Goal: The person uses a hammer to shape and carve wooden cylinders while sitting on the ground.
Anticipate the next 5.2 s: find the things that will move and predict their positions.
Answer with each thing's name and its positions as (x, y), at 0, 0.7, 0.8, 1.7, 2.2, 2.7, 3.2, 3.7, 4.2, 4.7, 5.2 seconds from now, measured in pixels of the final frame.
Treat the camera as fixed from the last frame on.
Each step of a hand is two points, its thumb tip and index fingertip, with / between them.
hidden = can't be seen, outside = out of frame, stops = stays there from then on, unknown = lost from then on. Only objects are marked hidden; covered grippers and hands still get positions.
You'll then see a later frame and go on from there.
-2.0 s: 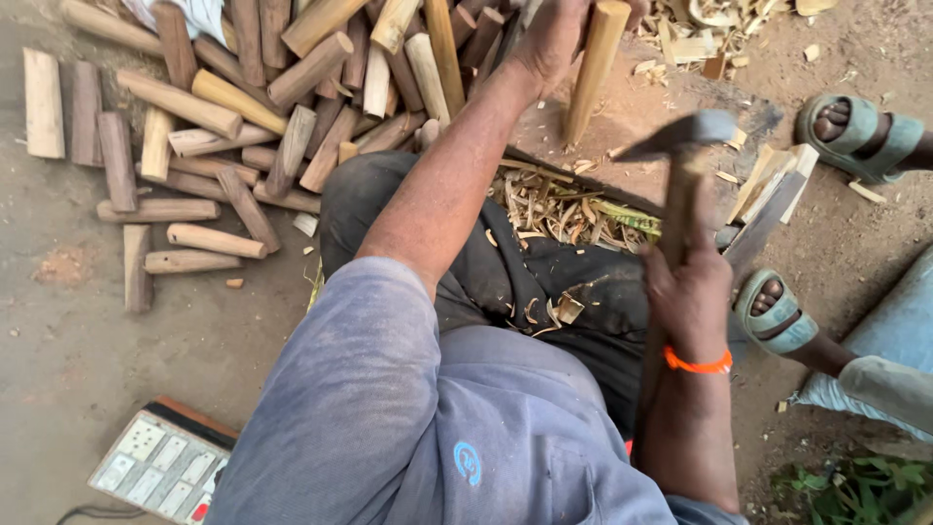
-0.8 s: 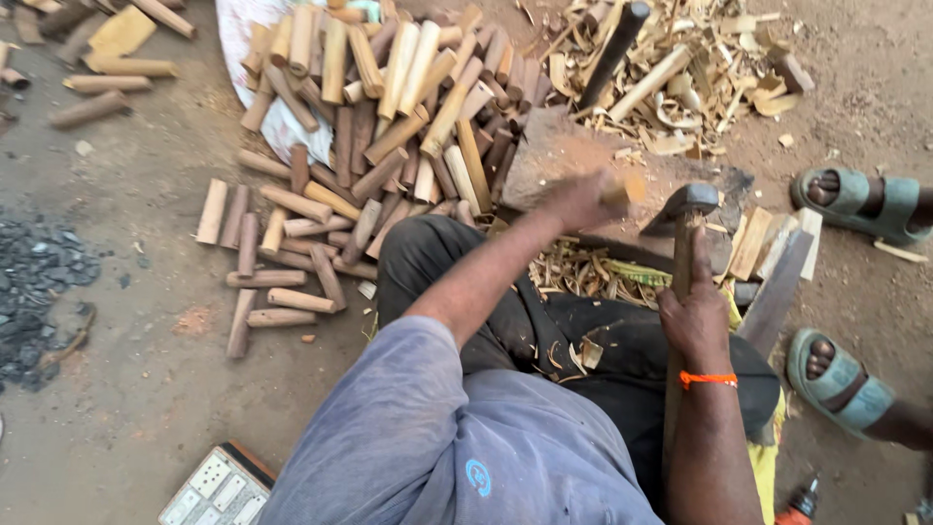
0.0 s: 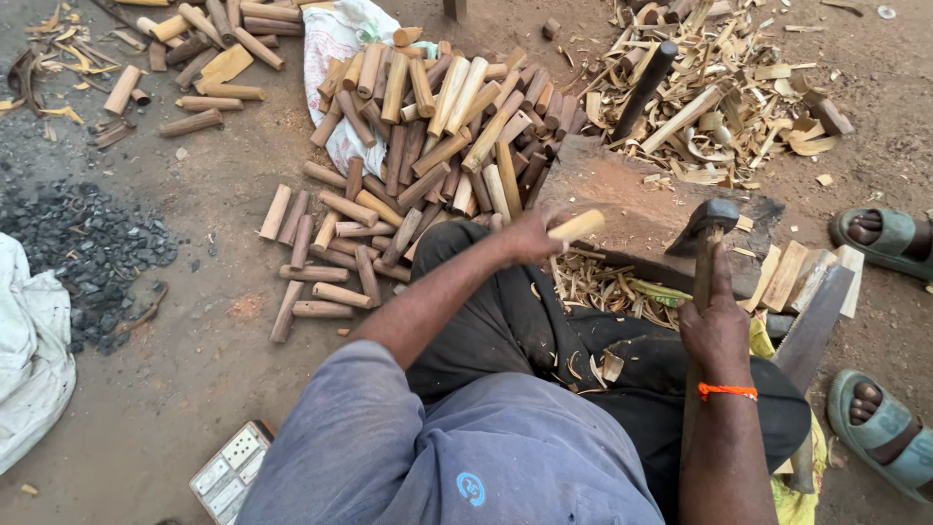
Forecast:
adze hammer with wooden handle: (701, 292) (686, 268) (687, 262) (623, 196) (637, 193) (630, 192) (628, 207) (598, 224) (596, 233) (603, 251) (642, 207)
smooth yellowish wooden cylinder: (566, 232) (579, 169) (577, 167) (578, 174) (577, 177) (578, 184) (582, 185) (578, 187) stops
left hand: (566, 250)/(569, 223) (604, 139)/(593, 119) (597, 136)/(596, 127) (603, 144)/(611, 161) (610, 145)/(605, 161) (609, 150)/(605, 164) (602, 147)/(602, 166) (591, 144)/(598, 163) (582, 143)/(593, 164) (582, 138)/(590, 163) (592, 144)/(595, 167)
right hand: (681, 304)/(727, 243) (663, 277)/(709, 216) (664, 277)/(711, 219) (612, 225)/(632, 150) (621, 219)/(656, 149) (614, 222)/(637, 148) (611, 238)/(633, 171) (593, 248)/(603, 180) (593, 254)/(607, 192) (596, 267)/(610, 203) (621, 234)/(652, 166)

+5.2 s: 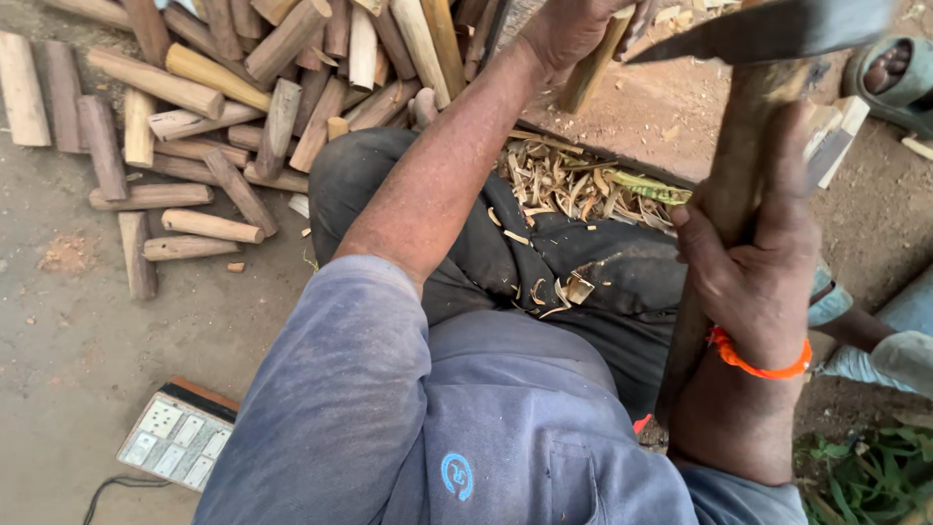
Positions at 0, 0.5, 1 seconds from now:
adze hammer with wooden handle: (730, 182) (681, 180) (653, 197)
left hand: outside/(638, 29) outside/(633, 18) outside/(624, 13)
right hand: (682, 211)/(775, 117) (645, 210)/(716, 124) (630, 214)/(680, 132)

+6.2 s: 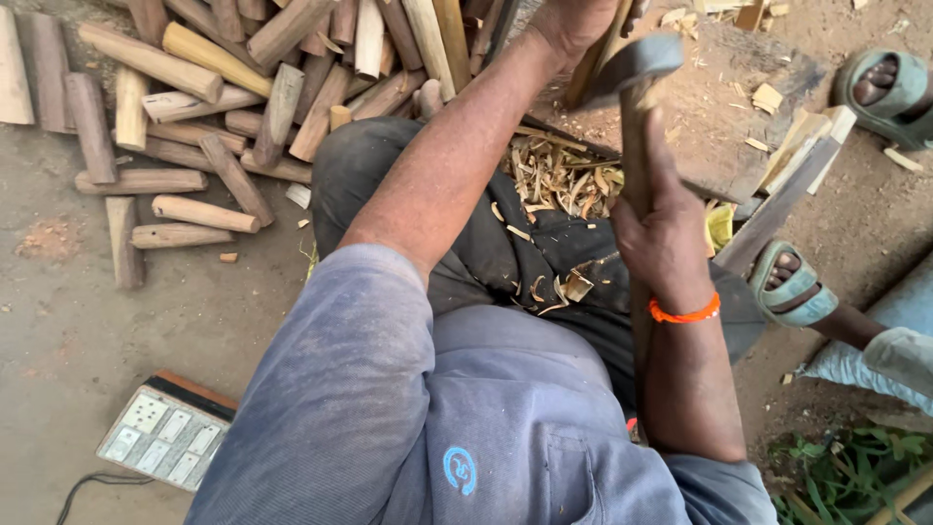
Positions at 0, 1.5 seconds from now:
adze hammer with wooden handle: (639, 182) (673, 179)
right hand: (623, 193)/(672, 105) (630, 212)/(686, 120)

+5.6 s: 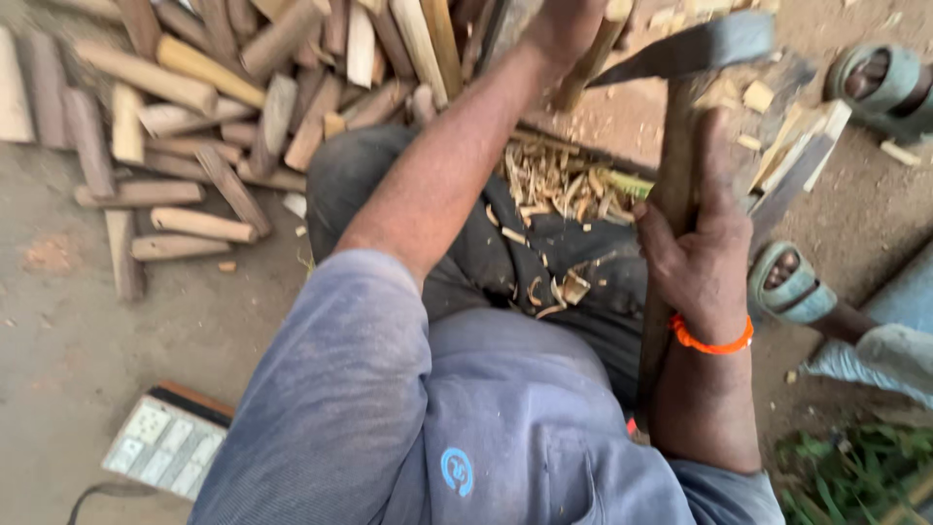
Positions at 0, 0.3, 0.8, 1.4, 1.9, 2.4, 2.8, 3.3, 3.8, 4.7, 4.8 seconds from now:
adze hammer with wooden handle: (676, 182) (709, 222) (725, 218) (724, 222) (732, 218) (730, 209) (722, 200) (710, 196) (703, 190) (680, 181) (682, 184)
smooth yellowish wooden cylinder: hidden (635, 19) (642, 31) (564, 113) outside outside outside stops
right hand: (649, 208)/(718, 126) (668, 235)/(736, 160) (689, 219)/(781, 152) (684, 214)/(770, 156) (695, 210)/(797, 153) (690, 203)/(792, 143) (685, 199)/(781, 135) (673, 194)/(765, 131) (670, 185)/(758, 123) (668, 154)/(745, 90) (668, 155)/(748, 90)

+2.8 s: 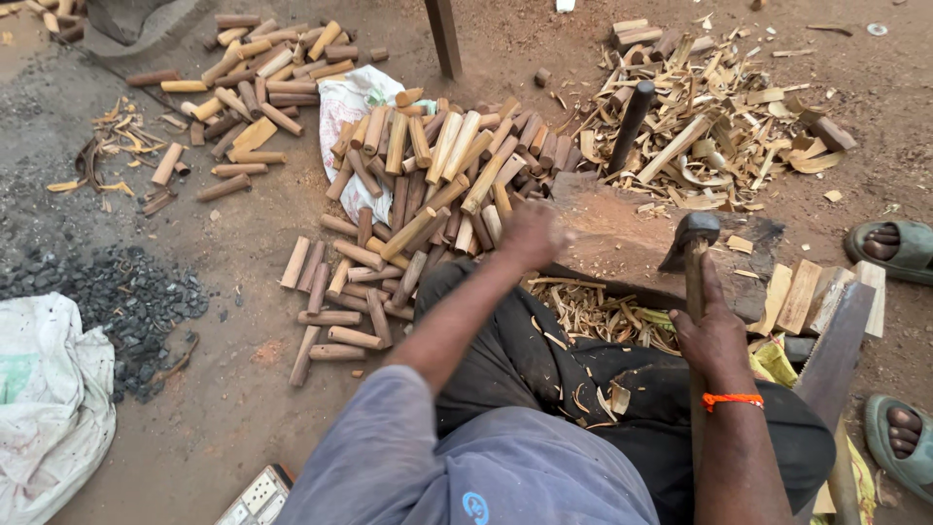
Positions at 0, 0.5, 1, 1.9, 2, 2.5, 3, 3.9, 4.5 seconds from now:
adze hammer with wooden handle: (695, 303) (688, 305) (685, 306) (678, 319) (678, 320) (678, 324) (674, 323) (668, 325) (666, 320)
left hand: (572, 237)/(551, 213) (575, 310)/(559, 270) (618, 418)/(623, 390) (682, 191)/(700, 212) (680, 193)/(703, 214) (619, 219)/(643, 227) (607, 265)/(598, 253) (603, 250)/(598, 249) (512, 204)/(506, 197)
right hand: (674, 315)/(714, 251) (665, 315)/(705, 254) (665, 313)/(701, 252) (666, 300)/(706, 250) (666, 300)/(705, 248) (666, 302)/(703, 251) (663, 299)/(700, 248) (659, 298)/(696, 250) (659, 289)/(695, 259)

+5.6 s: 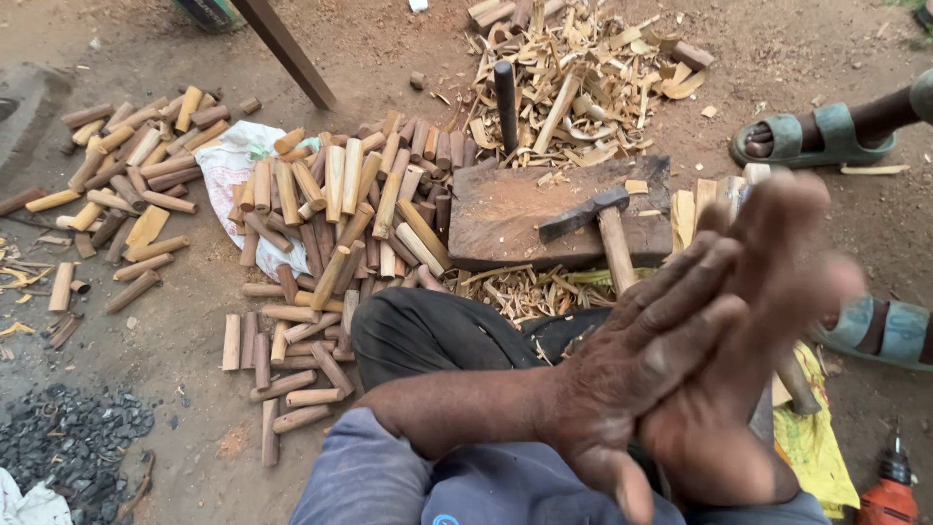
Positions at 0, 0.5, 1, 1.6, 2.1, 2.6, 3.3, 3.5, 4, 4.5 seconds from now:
adze hammer with wooden handle: (620, 265) (620, 265) (620, 265) (620, 265) (620, 265) (620, 265) (620, 265) (620, 265) (620, 265) (580, 321)
rough split pale wood block: (706, 201) (706, 201) (706, 201) (706, 201) (718, 217) (714, 232) (644, 232) (607, 283) (436, 245) (432, 223)
left hand: (619, 511)/(712, 301) (460, 194)/(457, 116) (462, 232)/(434, 208) (477, 249)/(448, 220) (499, 249)/(468, 221) (492, 254)/(459, 227) (490, 258)/(461, 233) (555, 282)/(519, 229) (490, 229)/(521, 216) (506, 219)/(501, 196)
right hand: (681, 404)/(727, 248) (527, 328)/(519, 240) (869, 190)/(870, 192) (706, 259)/(732, 232) (713, 273)/(743, 257) (748, 250)/(778, 227) (700, 278)/(710, 254) (677, 300)/(686, 271) (647, 309)/(662, 277) (632, 347)/(645, 283)

